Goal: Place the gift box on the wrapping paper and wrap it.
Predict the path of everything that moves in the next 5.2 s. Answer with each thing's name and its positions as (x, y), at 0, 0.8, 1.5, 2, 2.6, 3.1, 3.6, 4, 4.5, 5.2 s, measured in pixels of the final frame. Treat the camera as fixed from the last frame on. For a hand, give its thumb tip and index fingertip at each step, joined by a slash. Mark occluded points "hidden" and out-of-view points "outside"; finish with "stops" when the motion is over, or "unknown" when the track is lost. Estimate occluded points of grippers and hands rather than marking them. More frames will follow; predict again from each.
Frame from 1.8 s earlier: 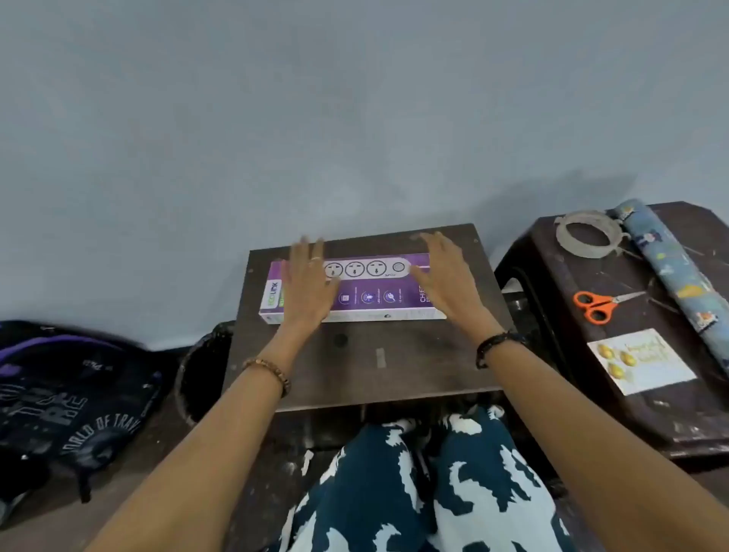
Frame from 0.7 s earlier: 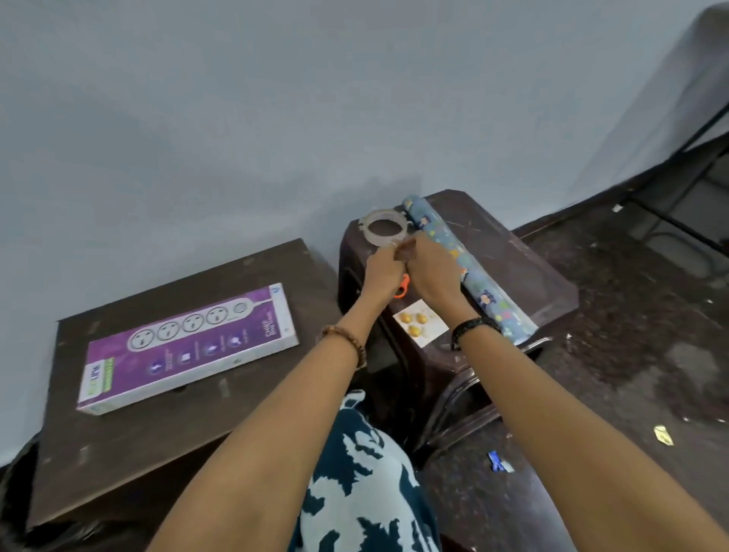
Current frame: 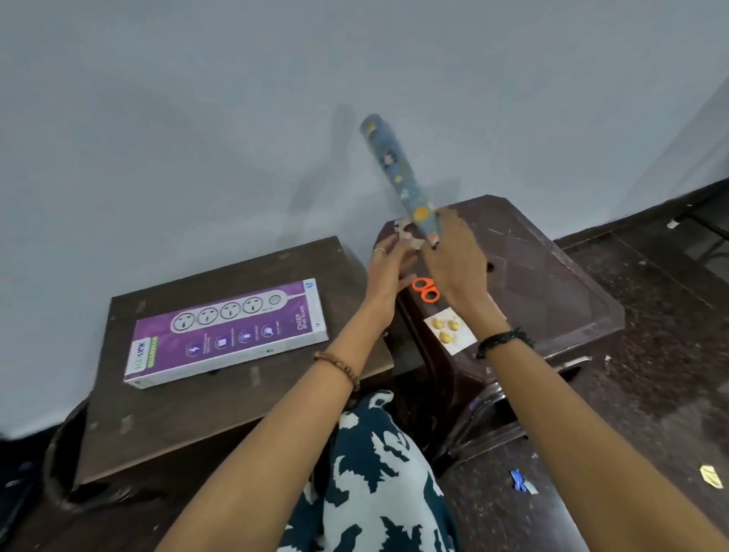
purple and white power strip box: (226, 333) (226, 333) (226, 333) (242, 329) (255, 245) (205, 196) (225, 294) (221, 288) (205, 335) (214, 317)
blue patterned wrapping paper: (419, 211) (225, 283) (231, 275) (180, 333) (185, 315) (243, 342) (248, 341) (248, 341) (198, 387) (233, 363)
left hand: (409, 239)/(410, 239) (215, 267)/(217, 267) (239, 271)/(199, 265) (145, 305)/(149, 289) (161, 306)/(163, 311) (237, 314)/(226, 279) (84, 337)/(162, 315) (110, 315)/(127, 299) (236, 369)/(226, 355) (261, 381)/(235, 339)
right hand: (428, 235)/(436, 213) (254, 296)/(252, 264) (257, 250)/(255, 269) (262, 326)/(326, 298) (301, 210)/(333, 182) (220, 207)/(210, 154) (166, 365)/(100, 349) (231, 280)/(318, 260) (236, 321)/(282, 328) (237, 312)/(267, 321)

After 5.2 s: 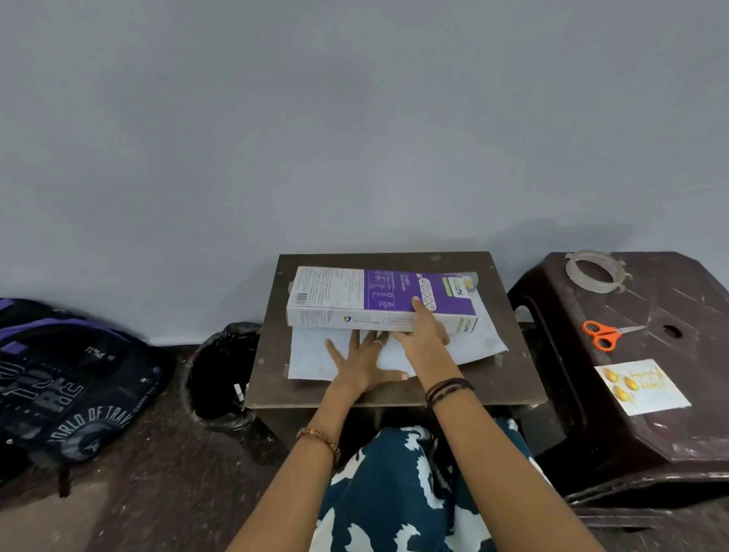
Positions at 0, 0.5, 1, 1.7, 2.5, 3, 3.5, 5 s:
purple and white power strip box: (382, 299) (393, 319) (402, 337) (402, 341) (439, 354) (432, 358) (416, 371) (381, 316)
blue patterned wrapping paper: (393, 347) (400, 352) (422, 409) (418, 401) (444, 415) (433, 418) (404, 427) (386, 372)
left hand: (406, 372)/(384, 324) (405, 365)/(402, 365) (420, 425)/(420, 433) (396, 319)/(392, 310) (329, 350)/(325, 330) (328, 369)/(328, 348) (283, 378)/(288, 347) (383, 265)/(389, 240)
right hand: (412, 302)/(429, 319) (424, 326)/(434, 331) (437, 347)/(442, 351) (415, 322)/(425, 315) (443, 369)/(453, 328) (430, 369)/(445, 329) (407, 391)/(420, 343) (379, 338)/(373, 293)

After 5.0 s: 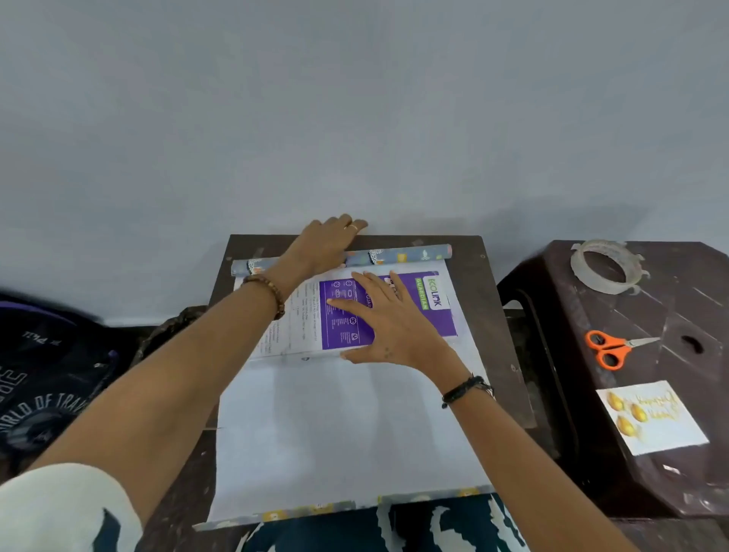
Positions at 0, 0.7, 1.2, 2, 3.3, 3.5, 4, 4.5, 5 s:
purple and white power strip box: (347, 314) (357, 292) (359, 294) (358, 292) hidden hidden hidden hidden hidden
blue patterned wrapping paper: (347, 387) (357, 364) (354, 367) (357, 359) (360, 349) (361, 359) (366, 361) (360, 348) (358, 354)
left hand: (353, 252)/(363, 221) (350, 240)/(362, 209) (379, 240)/(378, 230) (337, 244)/(352, 215) (342, 310)/(365, 291) (341, 358)/(361, 328) (356, 403)/(372, 380) (387, 442)/(386, 381) (373, 454)/(378, 429)
right hand: (341, 346)/(336, 290) (351, 319)/(346, 268) (349, 319)/(355, 272) (349, 320)/(355, 276) (360, 344)/(358, 336) (382, 352)/(372, 337) (363, 348)/(353, 311) (355, 311)/(338, 275) (349, 330)/(342, 286)

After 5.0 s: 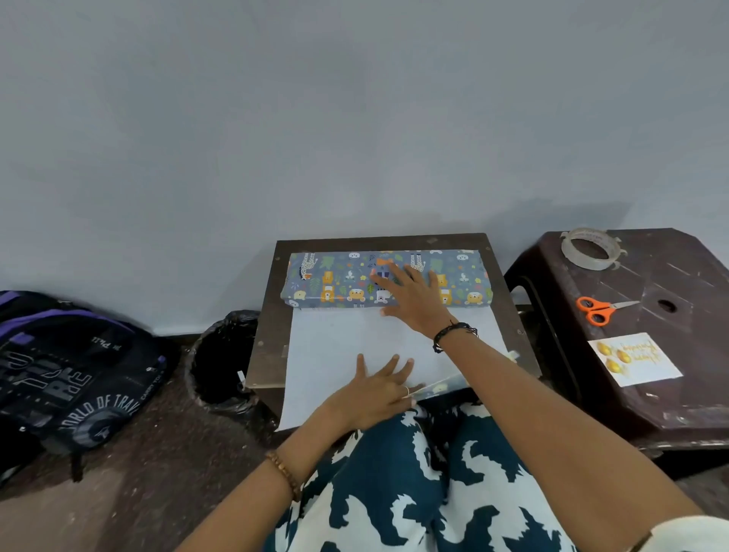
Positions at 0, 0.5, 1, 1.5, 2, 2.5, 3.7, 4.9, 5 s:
blue patterned wrapping paper: (391, 324) (390, 343) (389, 341) (392, 342) (393, 350) (394, 348) (400, 347) (373, 348) (372, 349)
left hand: (410, 397)/(411, 385) (410, 413)/(395, 416) (408, 413)/(400, 393) (409, 415)/(397, 414) (389, 333)/(386, 327) (368, 326)/(354, 288) (321, 334)/(307, 319) (282, 347)/(260, 324) (280, 349)/(279, 296)
right hand: (381, 307)/(374, 272) (395, 319)/(380, 288) (395, 317)/(379, 286) (399, 313)/(383, 282) (397, 315)/(382, 283) (407, 319)/(393, 286) (413, 316)/(401, 283) (384, 314)/(385, 283) (385, 313)/(385, 286)

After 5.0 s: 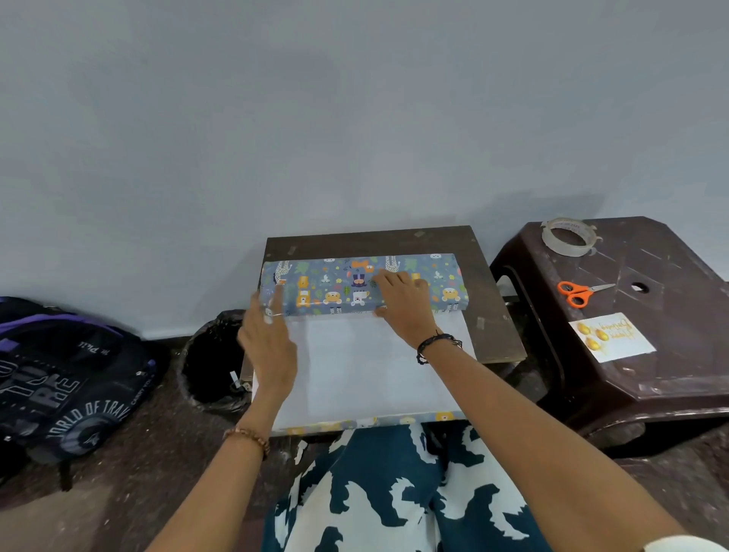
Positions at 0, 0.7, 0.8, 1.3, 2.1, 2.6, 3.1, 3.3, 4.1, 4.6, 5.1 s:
left hand: (274, 341)/(272, 288) (352, 305)/(356, 277) (352, 305)/(356, 277) (351, 307)/(356, 278) (350, 307)/(355, 281) (342, 313)/(350, 289) (354, 274)/(347, 287) (368, 264)/(365, 250) (289, 278)/(296, 256) (375, 341)/(381, 340) (376, 348)/(381, 341)
right hand: (376, 303)/(375, 277) (435, 318)/(452, 304) (434, 320)/(451, 303) (439, 324)/(448, 300) (374, 302)/(376, 268) (365, 272)/(373, 254) (378, 263)/(390, 253) (378, 262)/(390, 258) (375, 266)/(390, 250) (364, 290)/(362, 282) (361, 302)/(361, 286)

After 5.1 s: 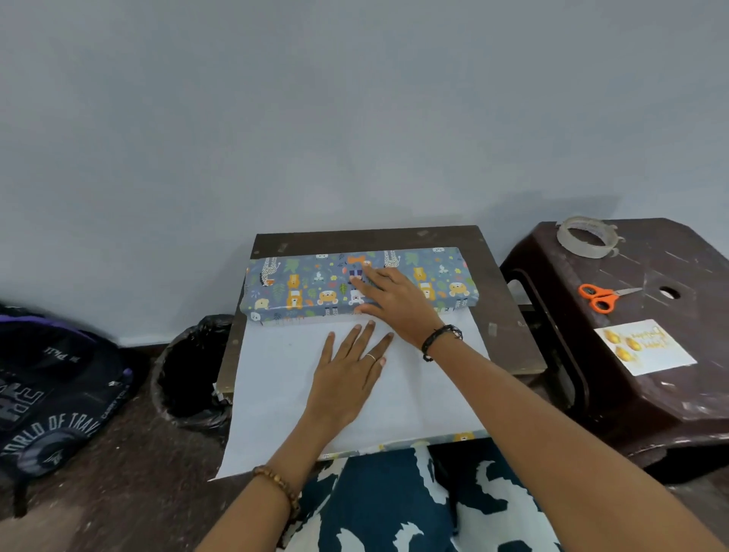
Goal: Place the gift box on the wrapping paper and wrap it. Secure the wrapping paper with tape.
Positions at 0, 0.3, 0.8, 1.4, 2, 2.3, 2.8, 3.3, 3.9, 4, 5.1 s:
blue patterned wrapping paper: (362, 344) (361, 341) (362, 342) (364, 342) (363, 343) (362, 343) (361, 340) (362, 343) (362, 342) (362, 341) (360, 327)
left hand: (375, 355)/(380, 348) (354, 299)/(345, 306) (350, 302)/(339, 285) (348, 299)/(342, 279) (246, 336)/(269, 313) (268, 327)/(278, 324) (357, 297)/(349, 286) (351, 297)/(344, 294) (365, 296)/(356, 290) (367, 292)/(361, 287) (543, 232)/(545, 229)
right hand: (358, 304)/(359, 286) (358, 306)/(360, 288) (356, 305)/(361, 273) (373, 296)/(367, 268) (366, 301)/(359, 270) (365, 299)/(359, 269) (363, 298)/(356, 270) (369, 301)/(362, 274) (374, 303)/(362, 284) (383, 304)/(368, 292) (578, 245)/(586, 237)

